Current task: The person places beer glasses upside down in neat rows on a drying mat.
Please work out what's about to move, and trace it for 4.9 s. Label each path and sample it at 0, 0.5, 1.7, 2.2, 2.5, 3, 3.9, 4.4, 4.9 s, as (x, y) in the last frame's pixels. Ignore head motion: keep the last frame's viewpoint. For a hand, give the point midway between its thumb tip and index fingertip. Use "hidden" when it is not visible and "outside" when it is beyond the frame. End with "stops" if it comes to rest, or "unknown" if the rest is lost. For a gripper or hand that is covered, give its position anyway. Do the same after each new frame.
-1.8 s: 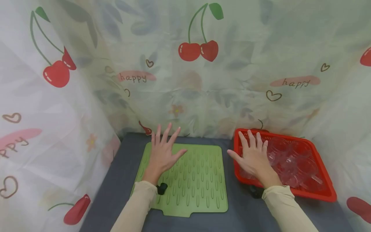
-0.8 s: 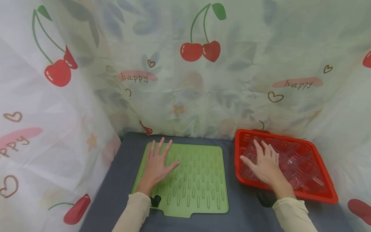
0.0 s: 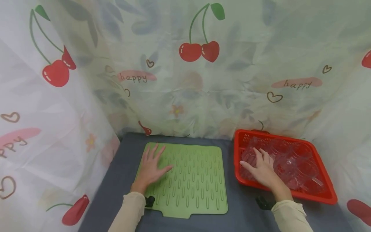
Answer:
clear ribbed beer glass: (252, 169) (252, 169) (252, 169) (253, 169) (253, 168) (256, 164) (257, 148) (255, 142) (248, 141)
left hand: (169, 154) (163, 157) (159, 163) stops
right hand: (245, 154) (245, 157) (247, 157) (249, 156) (250, 155) (251, 152) (258, 144) (261, 138) (259, 137)

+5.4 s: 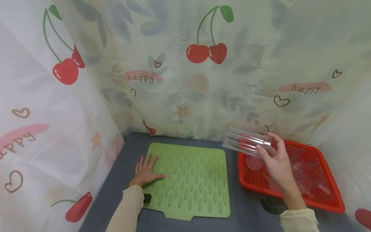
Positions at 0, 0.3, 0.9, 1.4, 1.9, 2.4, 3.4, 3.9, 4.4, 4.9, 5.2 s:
clear ribbed beer glass: (248, 142) (241, 143) (227, 144) (216, 146) (209, 150) (204, 154) (198, 157) (197, 157) (195, 159) stops
right hand: (258, 138) (252, 139) (238, 140) (228, 141) (221, 144) (216, 146) (211, 150) (211, 151) (208, 152) stops

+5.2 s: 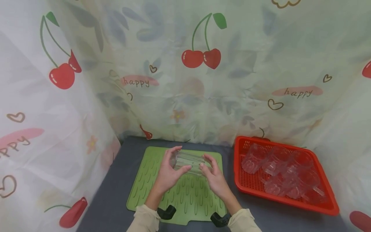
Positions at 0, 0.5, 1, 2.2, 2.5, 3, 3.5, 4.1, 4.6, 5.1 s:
clear ribbed beer glass: (189, 162) (182, 158) (175, 152) (162, 152) (161, 152) (160, 152) stops
left hand: (187, 155) (181, 150) (176, 144) (168, 145) (167, 145) (168, 145) (168, 143) (168, 144) (163, 147) (158, 156)
right hand: (202, 157) (209, 156) (216, 155) (232, 153) (237, 150) (243, 149) (246, 149) (249, 147) stops

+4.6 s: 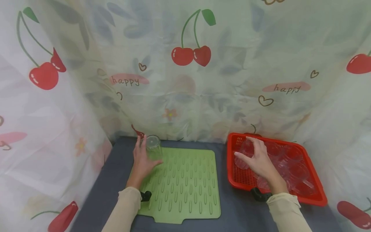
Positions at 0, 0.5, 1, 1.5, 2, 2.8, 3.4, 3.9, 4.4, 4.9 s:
clear ribbed beer glass: (245, 155) (245, 155) (245, 155) (245, 155) (245, 155) (242, 155) (242, 154) (241, 149) (241, 145) (236, 144)
left hand: (155, 147) (151, 156) (149, 164) (150, 170) stops

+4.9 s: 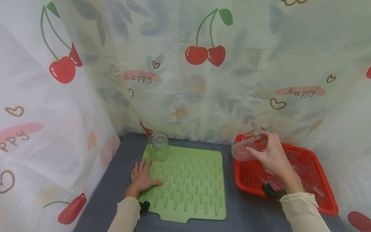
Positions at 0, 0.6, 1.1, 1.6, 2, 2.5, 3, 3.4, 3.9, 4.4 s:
clear ribbed beer glass: (249, 146) (243, 147) (235, 144) (225, 144) (218, 147) (208, 151) (202, 155) (201, 156) (200, 157) (198, 159)
right hand: (251, 140) (245, 140) (241, 138) (236, 137) (230, 139) (220, 143) (217, 146) (216, 146) (216, 147) (213, 150)

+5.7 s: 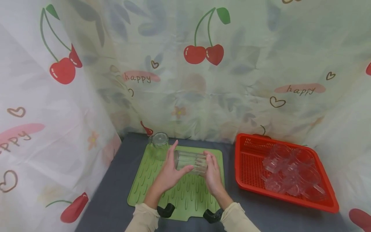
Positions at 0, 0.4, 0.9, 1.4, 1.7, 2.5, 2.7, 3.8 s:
clear ribbed beer glass: (191, 162) (191, 162) (190, 162) (189, 160) (190, 157) (186, 151) (186, 150) (185, 147)
left hand: (185, 151) (187, 152) (191, 154) (192, 153) (193, 151) (192, 145) stops
right hand: (206, 151) (205, 152) (202, 154) (201, 156) (205, 158) (220, 155) (226, 152) (233, 151)

